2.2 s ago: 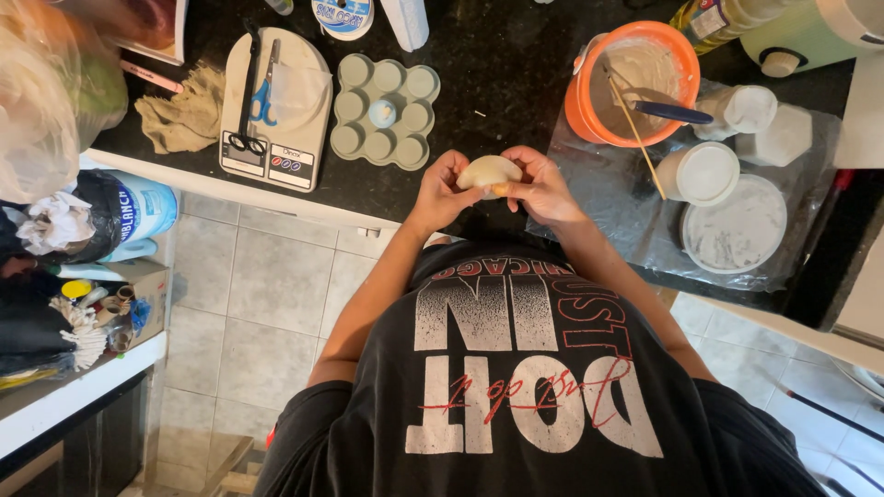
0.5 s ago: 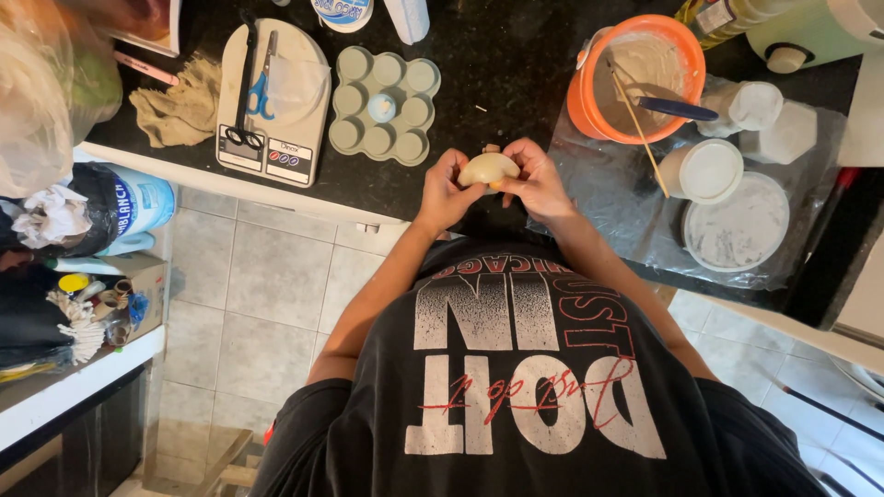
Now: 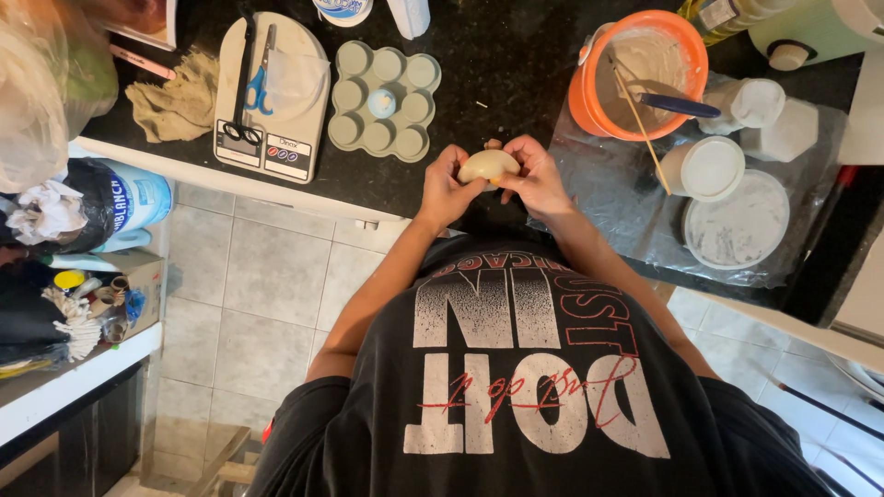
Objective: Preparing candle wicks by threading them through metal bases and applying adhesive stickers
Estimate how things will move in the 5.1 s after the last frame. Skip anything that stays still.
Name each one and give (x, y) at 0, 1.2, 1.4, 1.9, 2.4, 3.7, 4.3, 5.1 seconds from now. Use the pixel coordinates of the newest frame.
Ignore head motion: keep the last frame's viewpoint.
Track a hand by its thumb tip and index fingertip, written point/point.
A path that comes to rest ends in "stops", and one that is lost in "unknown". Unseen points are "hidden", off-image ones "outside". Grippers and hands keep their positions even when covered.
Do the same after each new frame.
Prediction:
cream silicone mold: (489, 166) (492, 193) (494, 196) (500, 210) (492, 216) (491, 60) stops
small brown bear figure: (493, 144) (493, 144) (493, 144) (493, 144) (493, 144) (490, 161) (491, 178) (492, 191)
left hand: (480, 178)/(464, 171) (483, 191)/(470, 200) (482, 192)/(473, 202) (490, 217)/(491, 220) (484, 218)/(490, 229) (484, 165)/(488, 162) (473, 167)/(497, 185) (471, 178)/(502, 183)
right hand: (491, 176)/(502, 153) (500, 188)/(509, 188) (500, 190)/(506, 193) (513, 214)/(506, 217) (500, 238)/(520, 202) (528, 167)/(535, 143) (532, 176)/(494, 146) (491, 208)/(488, 157)

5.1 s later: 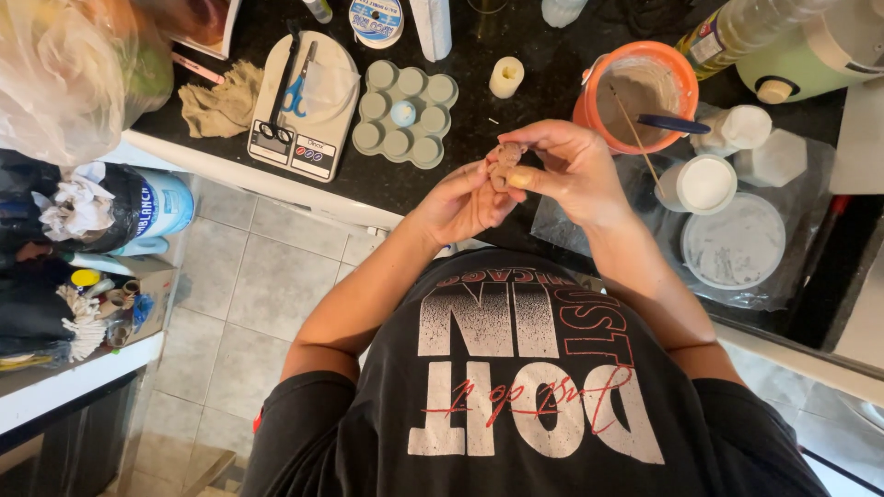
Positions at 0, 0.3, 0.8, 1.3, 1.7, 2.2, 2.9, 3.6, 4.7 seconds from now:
small brown bear figure: (506, 164) (521, 181) (523, 180) (531, 185) (574, 185) (481, 145) (472, 148) stops
blue-labelled wick spool: (376, 18) (376, 18) (376, 18) (376, 18) (376, 18) (376, 18) (376, 18) (376, 18) (459, 197)
left hand: (486, 170)/(513, 175) (493, 171)/(496, 152) (522, 180)/(524, 173) (513, 142)/(513, 147) (572, 185)/(563, 185) (464, 190)/(460, 185) (554, 200)/(541, 190) (468, 138)/(479, 139) (475, 227)/(448, 187)
right hand: (504, 186)/(503, 140) (516, 201)/(523, 162) (513, 208)/(519, 170) (528, 206)/(528, 170) (570, 204)/(582, 167) (475, 152)/(480, 130) (553, 212)/(555, 188) (545, 236)/(556, 202) (458, 235)/(455, 159)

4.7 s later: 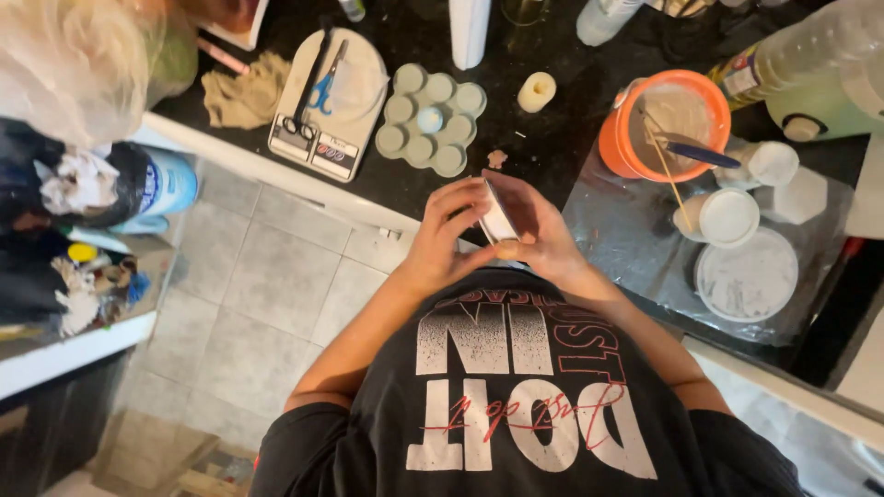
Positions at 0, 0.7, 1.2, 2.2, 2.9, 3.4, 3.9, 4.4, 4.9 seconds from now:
blue-labelled wick spool: (497, 215) (501, 252) (505, 254) (509, 236) (502, 217) stops
black wick trimmer scissors: (308, 92) (308, 92) (308, 92) (308, 92) (308, 92) (318, 71) (397, 201) (564, 247) (571, 223)
white wick string: hidden hidden (467, 244) (470, 242) (455, 226) (455, 226) (455, 226) (455, 226) (485, 248)
left hand: (509, 247)/(489, 206) (475, 242)/(481, 223) (468, 238)/(470, 231) (461, 236)/(461, 235) (377, 202)/(382, 192) (322, 83)/(314, 78) (412, 206)/(400, 208) (481, 260)/(479, 247) (466, 247)/(463, 245)
right hand: (488, 251)/(490, 174) (510, 286)/(491, 215) (513, 278)/(493, 227) (515, 265)/(500, 207) (519, 235)/(536, 204) (531, 233)/(540, 220) (498, 279)/(500, 260) (556, 251)/(565, 239) (562, 226)/(578, 214)

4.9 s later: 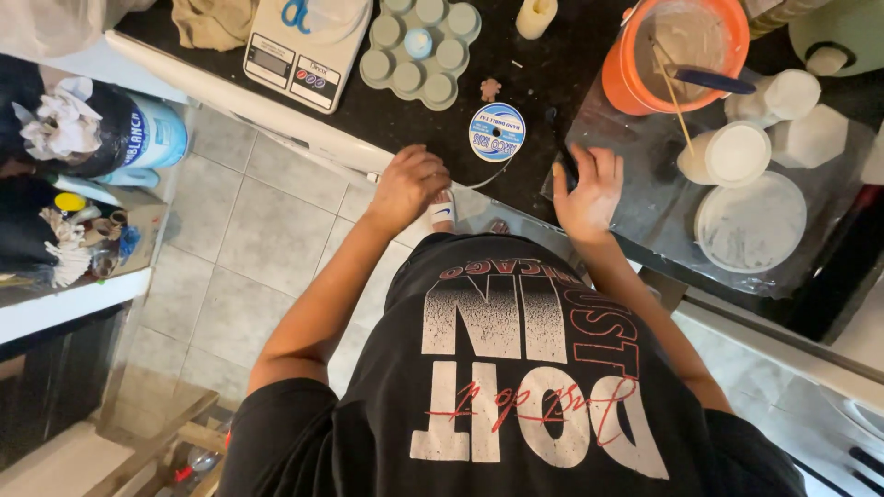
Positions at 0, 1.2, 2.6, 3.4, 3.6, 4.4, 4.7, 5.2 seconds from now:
black wick trimmer scissors: (565, 160) (581, 208) stops
white wick string: (472, 184) (438, 149) (499, 108) (507, 102) (519, 105) (512, 143) (508, 141) (509, 133)
left hand: (452, 181)/(449, 181) (416, 161)/(416, 161) (499, 109)/(493, 87) (505, 110)/(490, 79) (521, 118)/(507, 90) (512, 149)/(515, 108) (509, 160)/(511, 116) (514, 144)/(501, 102)
right hand: (556, 164)/(573, 149) (486, 144)/(479, 144) (520, 121)/(522, 108) (516, 111)/(522, 98) (525, 105)/(530, 94) (517, 137)/(515, 138) (519, 130)/(514, 138) (522, 127)/(521, 131)

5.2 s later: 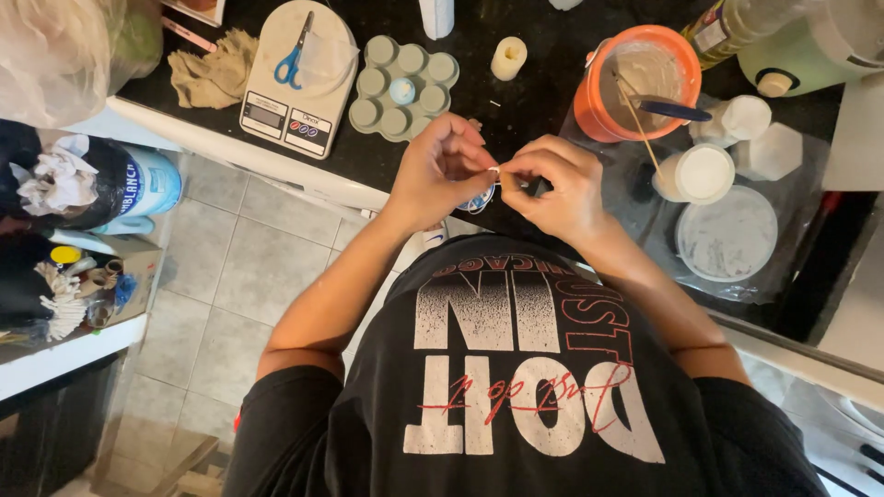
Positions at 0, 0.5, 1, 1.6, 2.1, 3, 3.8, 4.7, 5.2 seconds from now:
white wick string: (495, 170) (503, 163) (501, 165) (503, 166) (505, 168) (503, 162) (505, 159) (516, 150) (512, 152)
left hand: (500, 179)/(485, 143) (503, 182)/(496, 142) (518, 183)/(512, 143) (518, 179)/(509, 151) (509, 173)/(509, 147) (507, 171)/(496, 144) (508, 167)/(508, 162) (500, 161)/(500, 158) (478, 168)/(479, 166)
right hand: (505, 164)/(505, 168) (521, 148)/(526, 154) (522, 153)/(528, 158) (526, 158)/(524, 166) (524, 154)/(527, 158) (527, 158)/(527, 157) (527, 164)/(529, 124) (524, 146)/(521, 150) (528, 144)/(526, 148)

